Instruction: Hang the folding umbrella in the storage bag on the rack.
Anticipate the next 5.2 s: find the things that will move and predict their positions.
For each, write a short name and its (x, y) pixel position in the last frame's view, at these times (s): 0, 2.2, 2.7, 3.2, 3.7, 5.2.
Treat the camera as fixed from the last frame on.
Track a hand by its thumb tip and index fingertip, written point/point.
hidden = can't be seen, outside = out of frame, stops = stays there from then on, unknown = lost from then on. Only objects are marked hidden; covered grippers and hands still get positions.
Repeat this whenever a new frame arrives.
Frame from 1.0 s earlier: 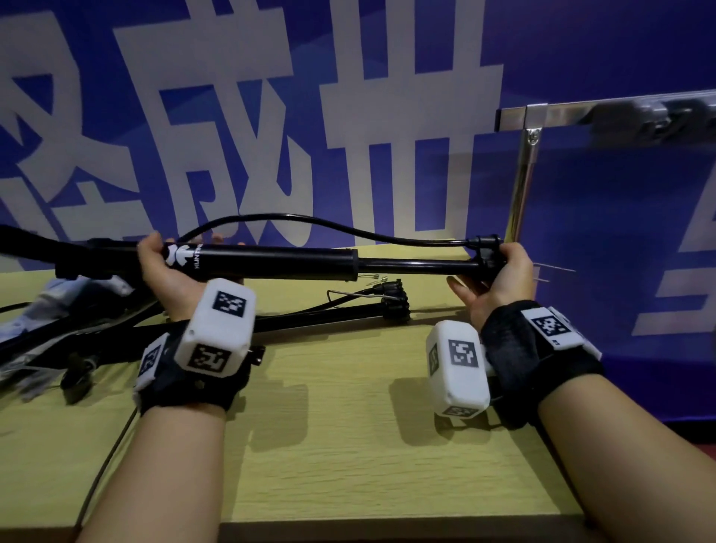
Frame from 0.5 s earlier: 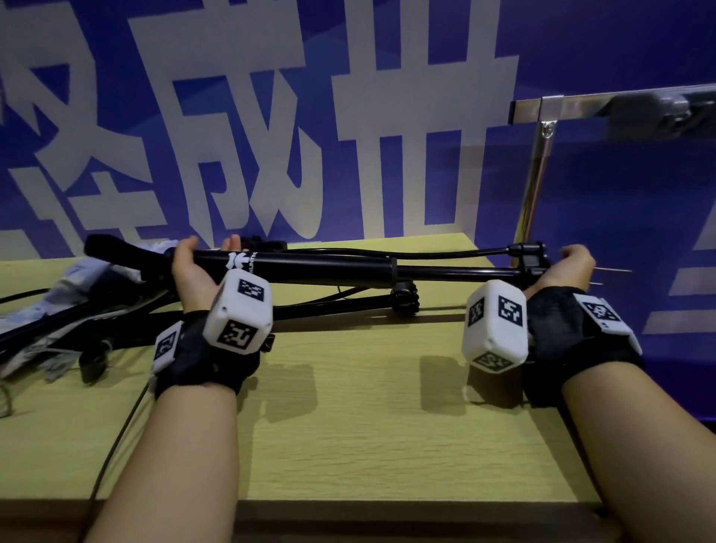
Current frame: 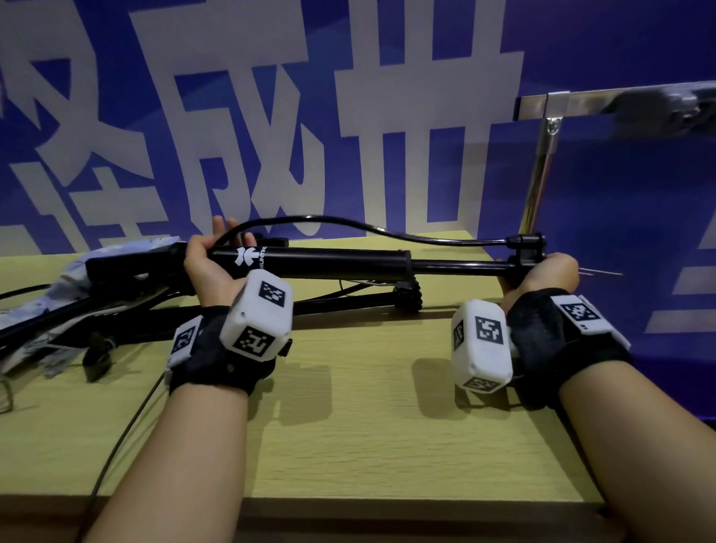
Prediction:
black hand air pump with hose: (327, 264) (339, 259) (348, 241) (405, 228) (425, 224) (435, 236)
left hand: (222, 233)/(225, 223) (290, 231)/(266, 220) (297, 219)/(287, 217) (315, 214)/(304, 198) (324, 256)/(306, 224) (292, 221)/(292, 214)
right hand: (511, 269)/(513, 271) (470, 248)/(455, 247) (467, 213)/(469, 218) (493, 216)/(490, 220) (506, 218)/(497, 229) (510, 231)/(508, 246)

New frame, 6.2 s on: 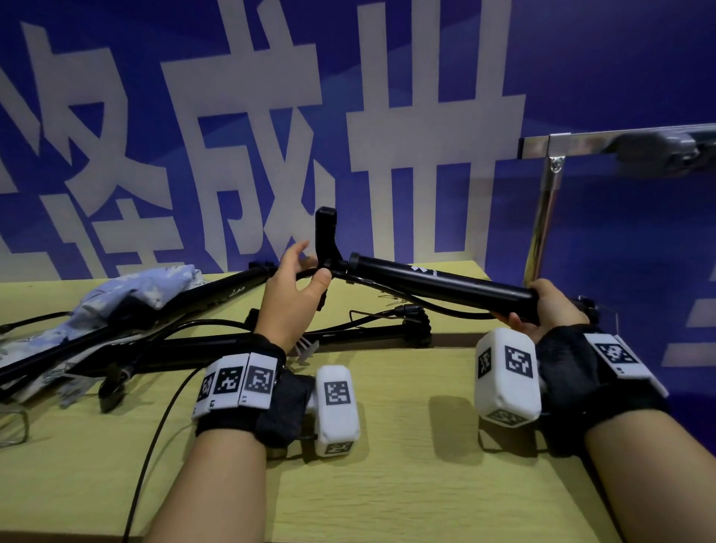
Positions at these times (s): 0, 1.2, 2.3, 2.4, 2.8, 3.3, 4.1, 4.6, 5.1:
black hand air pump with hose: (453, 288) (458, 291) (461, 275) (460, 270) (469, 280) (456, 263) (475, 279) (474, 267) (443, 275)
left hand: (324, 267)/(308, 237) (318, 259)/(330, 241) (324, 248)/(360, 249) (325, 252)/(350, 222) (328, 265)/(333, 279) (324, 243)/(332, 218) (332, 278)/(346, 262) (331, 260)/(339, 254) (310, 253)/(308, 256)
right hand: (516, 289)/(518, 298) (525, 277)/(530, 292) (540, 267)/(539, 283) (544, 264)/(541, 280) (555, 256)/(563, 268) (538, 259)/(538, 272) (561, 255)/(557, 265) (561, 251)/(550, 257) (516, 268)/(513, 263)

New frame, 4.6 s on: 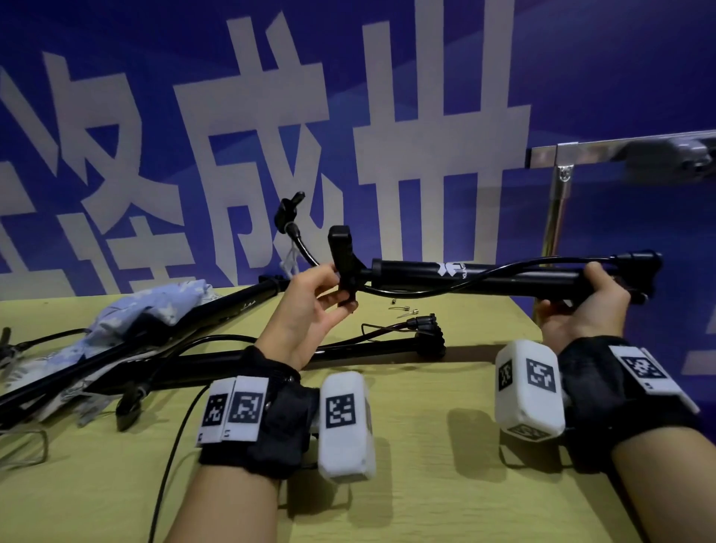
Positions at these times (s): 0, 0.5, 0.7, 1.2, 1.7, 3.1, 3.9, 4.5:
black hand air pump with hose: (487, 279) (455, 289) (457, 287) (469, 286) (483, 321) (439, 305) (472, 338) (472, 338)
left hand: (344, 275)/(352, 269) (323, 268)/(321, 272) (323, 295)/(320, 263) (349, 298)/(355, 256) (375, 313)/(390, 277) (305, 256)/(294, 250) (338, 305)/(339, 302) (328, 299)/(322, 303)
right hand: (575, 261)/(565, 267) (529, 279)/(526, 274) (523, 284)/(524, 277) (539, 290)/(535, 280) (513, 288)/(511, 279) (470, 333)/(452, 318) (387, 278)/(394, 273) (385, 301)/(389, 297)

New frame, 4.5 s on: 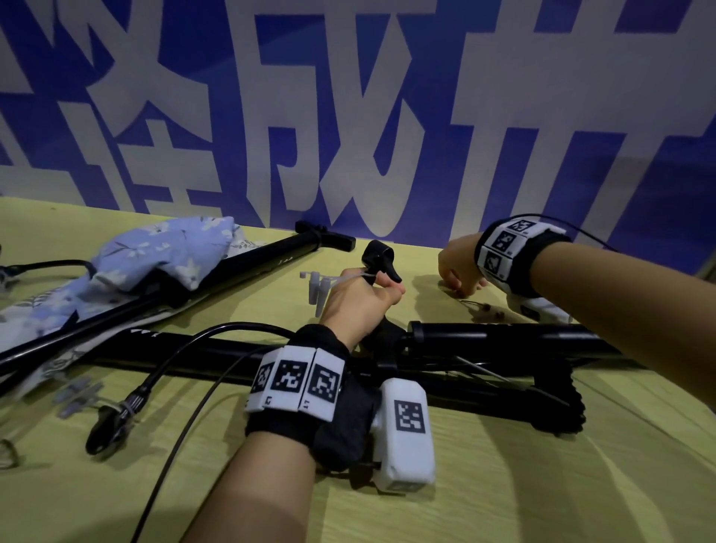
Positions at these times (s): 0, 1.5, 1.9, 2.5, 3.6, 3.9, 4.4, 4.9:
metal inflation needle: hidden (473, 329) (470, 317) (465, 293) (429, 324) (428, 326) (430, 341) (426, 330)
left hand: (396, 284)/(380, 280) (378, 287)/(391, 298) (319, 271)/(336, 254) (425, 328)/(427, 339) (413, 329)/(426, 342) (409, 326)/(422, 336) (413, 331)/(426, 350) (408, 328)/(419, 350)
right hand: (456, 289)/(459, 283) (481, 325)/(479, 335) (489, 319)/(478, 331) (487, 268)/(459, 279) (441, 303)/(430, 308) (440, 308)/(430, 313) (444, 332)/(435, 360) (438, 317)/(421, 324)

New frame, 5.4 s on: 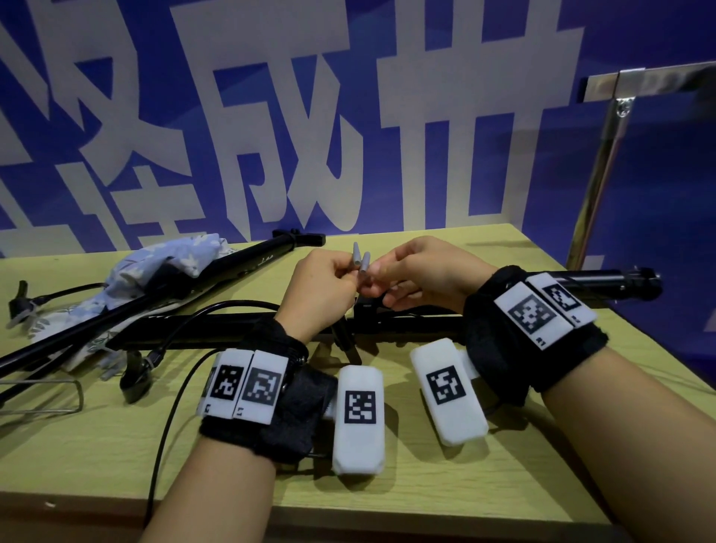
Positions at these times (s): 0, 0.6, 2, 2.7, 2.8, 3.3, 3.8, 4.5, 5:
black hand air pump with hose: (548, 280) (548, 280) (517, 284) (527, 289) (528, 287) (530, 266) (497, 285) (431, 223) (446, 225)
metal inflation needle: (348, 249) (327, 235) hidden hidden hidden hidden hidden hidden hidden
light blue floral storage bag: (153, 265) (153, 265) (153, 265) (153, 265) (153, 265) (153, 265) (153, 265) (191, 245) (174, 214)
left hand: (365, 262)/(377, 281) (320, 239)/(336, 243) (323, 269)/(318, 262) (325, 255)/(320, 248) (323, 254)/(320, 246) (276, 239)/(277, 239) (292, 248)/(296, 256) (184, 258)/(182, 252) (143, 177)/(145, 186)
right hand: (366, 272)/(364, 280) (425, 263)/(423, 260) (615, 272)/(628, 285) (626, 269)/(618, 276) (634, 273)/(624, 275) (633, 240)/(620, 244) (606, 260)/(599, 275) (537, 245)/(532, 250) (553, 250)/(547, 255)

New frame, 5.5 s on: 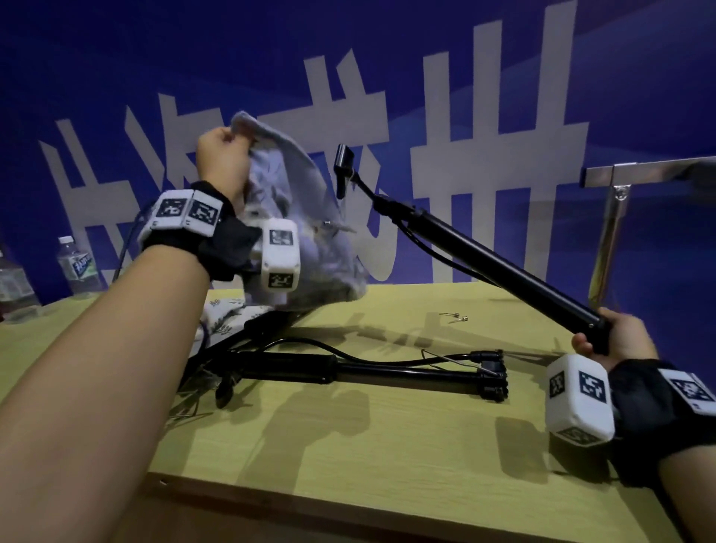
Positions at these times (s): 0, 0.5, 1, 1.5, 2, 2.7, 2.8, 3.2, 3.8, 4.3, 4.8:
black hand air pump with hose: (492, 266) (549, 260) (522, 305) (567, 308) (597, 320) (623, 345) (619, 343) (600, 337) (597, 340) (617, 345) (624, 351)
light blue floral storage bag: (300, 218) (290, 367) stops
left hand: (248, 126)/(260, 140) (255, 235)/(245, 238) (379, 211)/(353, 231) (432, 293)/(434, 303) (455, 289)/(464, 304) (436, 315)/(460, 307) (441, 309)/(459, 296) (459, 289)/(474, 270) (473, 304)/(475, 293) (476, 322)/(486, 314) (431, 314)/(431, 324)
right hand: (594, 311)/(585, 319) (668, 315)/(652, 324) (646, 307)/(646, 315) (695, 277)/(666, 299) (528, 287)/(533, 298) (569, 294)/(568, 307) (567, 292)/(564, 303) (557, 287)/(534, 297) (542, 289)/(500, 299) (549, 297)/(545, 302) (553, 301)/(541, 304)

